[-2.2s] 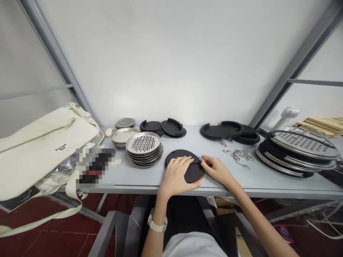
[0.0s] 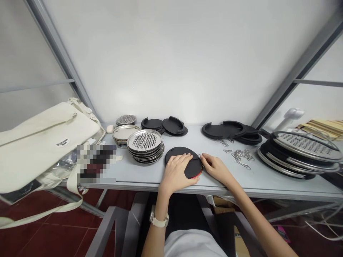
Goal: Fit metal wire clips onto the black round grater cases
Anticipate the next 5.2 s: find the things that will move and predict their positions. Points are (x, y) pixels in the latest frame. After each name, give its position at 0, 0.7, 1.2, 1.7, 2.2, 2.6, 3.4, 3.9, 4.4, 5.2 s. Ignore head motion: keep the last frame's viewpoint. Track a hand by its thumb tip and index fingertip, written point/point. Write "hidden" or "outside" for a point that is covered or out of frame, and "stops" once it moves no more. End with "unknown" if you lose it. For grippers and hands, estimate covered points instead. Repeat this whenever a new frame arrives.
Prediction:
small metal wire clip: (200, 156) (200, 156) (201, 156) (201, 156) (201, 156) (203, 158) (207, 162) (198, 154) stops
left hand: (199, 178)/(196, 157) (200, 178)/(196, 157) (199, 178)/(196, 157) (200, 177)/(197, 157) (201, 176)/(197, 157) (203, 178)/(199, 158) (198, 171)/(193, 153) stops
right hand: (201, 157)/(205, 165) (200, 157)/(205, 165) (201, 157)/(205, 165) (200, 158)/(206, 165) (201, 159)/(207, 166) (204, 161)/(208, 168) (209, 165)/(214, 172) (199, 154)/(203, 162) (198, 155)/(205, 163) (197, 154)/(200, 159)

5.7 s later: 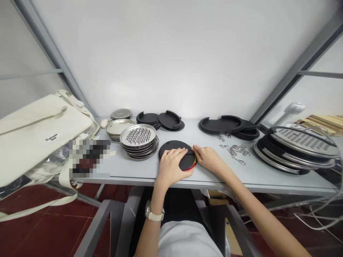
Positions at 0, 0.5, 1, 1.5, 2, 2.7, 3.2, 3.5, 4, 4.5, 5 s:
right hand: (193, 149)/(195, 153) (193, 150)/(195, 153) (193, 150)/(195, 153) (195, 151)/(195, 156) (197, 151)/(198, 157) (197, 151)/(198, 158) (195, 150)/(195, 156) (195, 150)/(195, 156) (196, 151)/(197, 158) (196, 152)/(198, 159) (196, 154)/(200, 160)

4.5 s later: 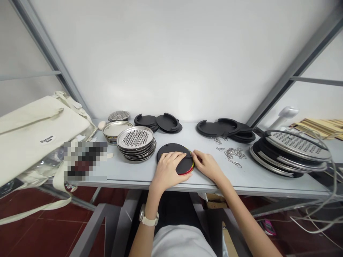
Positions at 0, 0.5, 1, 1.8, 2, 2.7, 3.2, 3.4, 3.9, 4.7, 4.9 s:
left hand: (191, 173)/(189, 155) (191, 174)/(189, 155) (190, 173)/(189, 155) (190, 172)/(188, 156) (190, 172)/(188, 155) (188, 170)/(186, 152) (188, 170)/(186, 152) (187, 170)/(186, 152) (185, 170)/(186, 153) stops

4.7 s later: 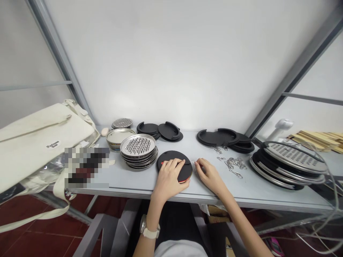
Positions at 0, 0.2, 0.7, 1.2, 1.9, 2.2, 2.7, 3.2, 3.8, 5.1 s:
black round grater case with red and yellow label: (175, 167) (175, 167) (176, 168) (177, 168) (177, 168) (177, 168) (177, 167) (179, 163) (169, 154) (167, 154)
left hand: (187, 178)/(188, 161) (186, 179)/(188, 162) (186, 182)/(190, 163) (188, 180)/(191, 164) (190, 185)/(191, 165) (189, 181)/(191, 164) (187, 180)/(191, 164) (181, 172)/(180, 153) (165, 146)/(171, 138) (169, 145)/(169, 140)
right hand: (196, 163)/(199, 170) (196, 163)/(198, 170) (195, 164)/(196, 171) (194, 164)/(196, 172) (194, 165)/(196, 172) (195, 164)/(196, 172) (195, 164)/(199, 172) (201, 160)/(205, 169) (177, 165)/(174, 171) (176, 167)/(171, 170)

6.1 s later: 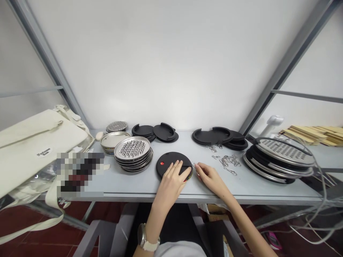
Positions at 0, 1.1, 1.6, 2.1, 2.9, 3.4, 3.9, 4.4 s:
left hand: (184, 180)/(191, 168) (187, 177)/(186, 163) (185, 177)/(186, 162) (184, 175)/(184, 161) (189, 177)/(187, 164) (186, 166)/(186, 165) (185, 163)/(189, 161) (185, 163)/(192, 162)
right hand: (195, 166)/(200, 176) (190, 166)/(193, 173) (190, 166)/(192, 173) (190, 168)/(194, 177) (191, 167)/(193, 174) (191, 166)/(194, 174) (191, 165)/(197, 172) (191, 165)/(194, 172)

